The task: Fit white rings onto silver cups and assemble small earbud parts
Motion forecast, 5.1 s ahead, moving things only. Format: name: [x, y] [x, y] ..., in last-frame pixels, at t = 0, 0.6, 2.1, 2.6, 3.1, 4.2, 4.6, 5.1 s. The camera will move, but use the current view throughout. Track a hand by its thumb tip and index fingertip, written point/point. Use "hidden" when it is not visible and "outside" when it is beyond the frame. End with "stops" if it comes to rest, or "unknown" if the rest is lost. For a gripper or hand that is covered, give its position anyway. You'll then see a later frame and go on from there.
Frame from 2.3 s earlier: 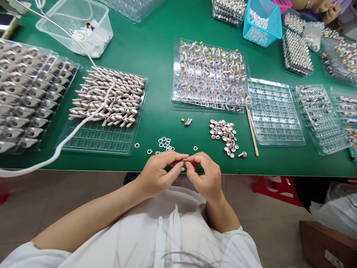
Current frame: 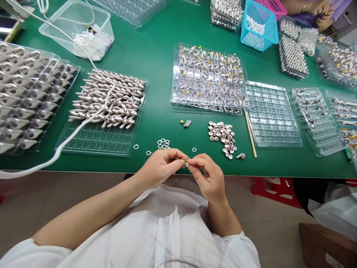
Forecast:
left hand: [185, 162]/[189, 164] [186, 166]/[187, 168] [186, 167]/[179, 174] [185, 166]/[187, 156] [181, 166]/[188, 166] [181, 168]/[187, 166] stops
right hand: [191, 168]/[187, 164] [193, 165]/[187, 162] [185, 173]/[182, 165] [190, 165]/[190, 164] [189, 169]/[187, 164] [191, 168]/[188, 162] [190, 170]/[188, 162] [188, 171]/[187, 163]

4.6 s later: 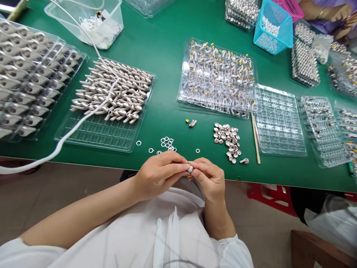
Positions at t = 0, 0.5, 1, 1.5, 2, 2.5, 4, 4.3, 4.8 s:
right hand: [193, 172]/[192, 164] [192, 174]/[191, 165] [191, 174]/[191, 165] [191, 175]/[190, 166] [189, 177]/[188, 165] [189, 174]/[188, 164] [189, 170]/[183, 162] [191, 172]/[185, 161] [190, 174]/[184, 164]

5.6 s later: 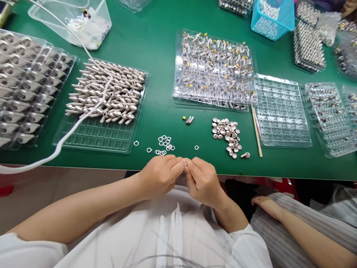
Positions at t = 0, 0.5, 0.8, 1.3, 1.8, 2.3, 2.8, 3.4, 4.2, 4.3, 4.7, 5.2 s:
silver earbud with cap: [186, 164] [185, 163] [179, 162] [66, 125] [58, 117] [62, 111] [62, 117] stops
silver earbud stem with yellow component: [190, 120] [190, 120] [190, 120] [190, 120] [190, 120] [190, 120] [189, 120] [192, 147] [187, 163] [187, 164] [185, 166] [186, 161]
left hand: [176, 168]/[189, 168] [175, 165]/[185, 168] [176, 162]/[181, 163] [70, 129]/[67, 119] [59, 123]/[62, 123] [67, 120]/[63, 122] [182, 121]/[187, 117] [186, 151]/[188, 149] [187, 160]/[188, 162] [186, 161]/[187, 162] [187, 165]/[183, 164] [184, 159]/[185, 159]
right hand: [187, 168]/[181, 167] [185, 167]/[180, 168] [185, 169]/[179, 158] [192, 157]/[185, 148] [192, 158]/[184, 151] [191, 159]/[183, 153] [192, 159]/[185, 153] [194, 158]/[197, 142] [193, 170]/[188, 160] [194, 171]/[187, 162] [195, 169]/[188, 159] [188, 171]/[188, 161]

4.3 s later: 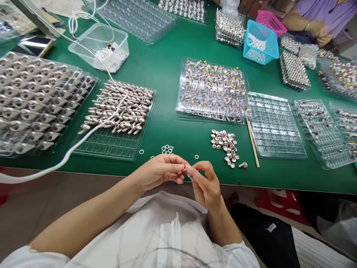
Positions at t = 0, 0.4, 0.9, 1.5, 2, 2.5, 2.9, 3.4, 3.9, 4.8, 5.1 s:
silver earbud stem with yellow component: [187, 171] [186, 173] [187, 169] [190, 170] [189, 175] [189, 181] [195, 176] [195, 172] [193, 170] [189, 181] [193, 183]
left hand: [187, 168]/[188, 169] [188, 172]/[184, 171] [185, 167]/[186, 167] [187, 169]/[189, 168] [188, 174]/[186, 174] [185, 180]/[190, 185] [187, 178]/[193, 177] [187, 171]/[189, 173] [185, 171]/[188, 172] [184, 177]/[185, 183] [170, 155]/[171, 159]
right hand: [194, 178]/[188, 168] [195, 177]/[188, 166] [188, 179]/[189, 168] [192, 173]/[191, 171] [193, 175]/[191, 174] [190, 181]/[189, 183] [191, 177]/[193, 177] [194, 173]/[195, 174] [193, 171]/[194, 175] [190, 180]/[192, 183] [195, 182]/[197, 185]

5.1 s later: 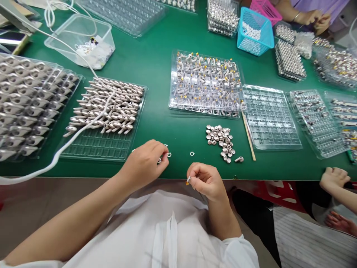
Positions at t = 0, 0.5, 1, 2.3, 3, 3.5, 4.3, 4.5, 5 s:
silver earbud stem with yellow component: [189, 180] [198, 180] [199, 180] [184, 173] [188, 166] [188, 167] [186, 166] stops
small silver cup: hidden hidden [208, 134] [177, 168] [182, 166] stops
left hand: [164, 153]/[165, 157] [205, 141]/[206, 138] [204, 138]/[204, 141] [179, 173]/[180, 171] [180, 167]/[185, 163] [180, 166]/[186, 165] [181, 167]/[183, 162] [184, 166]/[183, 165] [184, 167]/[182, 166]
right hand: [190, 179]/[192, 182] [200, 179]/[202, 183] [202, 180]/[203, 183] [187, 175]/[186, 178] [187, 167]/[187, 171] [187, 167]/[188, 171] [187, 168]/[186, 164] stops

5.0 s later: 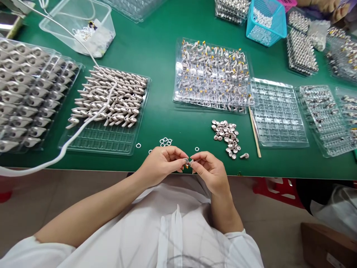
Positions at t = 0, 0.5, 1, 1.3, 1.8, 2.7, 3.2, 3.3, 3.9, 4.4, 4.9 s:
small silver cup: [187, 161] [185, 161] [187, 162] [186, 163] [189, 169] [188, 162] [187, 159] [187, 159] [192, 161] [191, 161] [190, 166]
left hand: [190, 163]/[187, 161] [187, 162]/[185, 162] [191, 166]/[188, 163] [188, 167]/[187, 164] [192, 164]/[192, 168] [190, 166]/[190, 161] [190, 161]/[191, 158] [190, 161]/[192, 157] [192, 164]/[197, 160] [188, 163]/[196, 160] [187, 166]/[197, 166]
right hand: [192, 164]/[192, 160] [192, 166]/[189, 158] [197, 168]/[193, 162] [195, 169]/[192, 166] [197, 165]/[195, 162] [195, 168]/[195, 165] [194, 168]/[191, 167] [194, 169]/[191, 167] [198, 165]/[197, 166] [197, 166]/[194, 168] [196, 166]/[196, 170]

